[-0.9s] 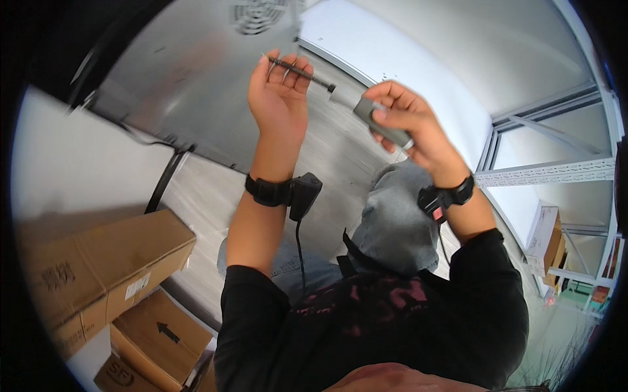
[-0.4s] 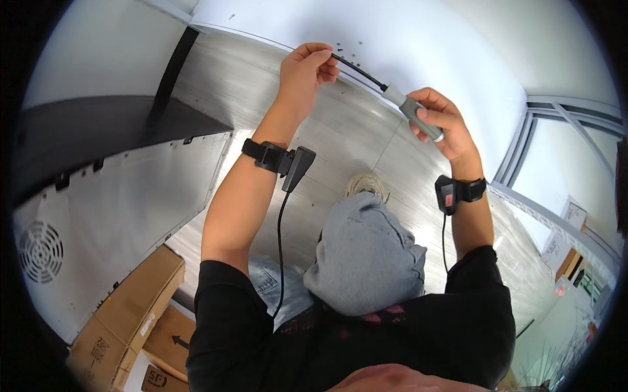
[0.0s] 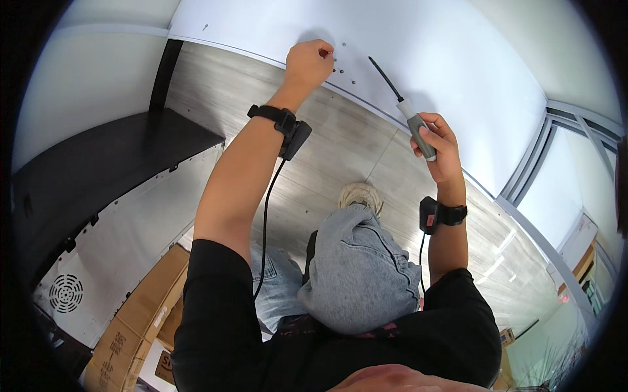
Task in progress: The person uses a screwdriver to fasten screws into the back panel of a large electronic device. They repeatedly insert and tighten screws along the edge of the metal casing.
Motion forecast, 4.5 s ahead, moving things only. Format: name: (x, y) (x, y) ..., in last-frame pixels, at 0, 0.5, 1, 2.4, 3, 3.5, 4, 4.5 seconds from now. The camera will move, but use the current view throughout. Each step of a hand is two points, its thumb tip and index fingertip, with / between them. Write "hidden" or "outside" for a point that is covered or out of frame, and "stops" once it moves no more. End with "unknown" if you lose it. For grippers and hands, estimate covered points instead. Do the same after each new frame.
gray-handled screwdriver with black shaft: (409, 113) (412, 115) (195, 188) (159, 330) (156, 334) (157, 338) (156, 332) (159, 329)
left hand: (329, 54)/(330, 51) (314, 58)/(316, 51) (148, 193)/(160, 175) (117, 304)/(116, 295) (120, 311)/(117, 302) stops
right hand: (422, 127)/(417, 118) (423, 130)/(418, 117) (211, 197)/(209, 182) (169, 342)/(160, 329) (168, 348)/(155, 337) (168, 362)/(157, 341) (180, 347)/(157, 339) (176, 349)/(160, 326)

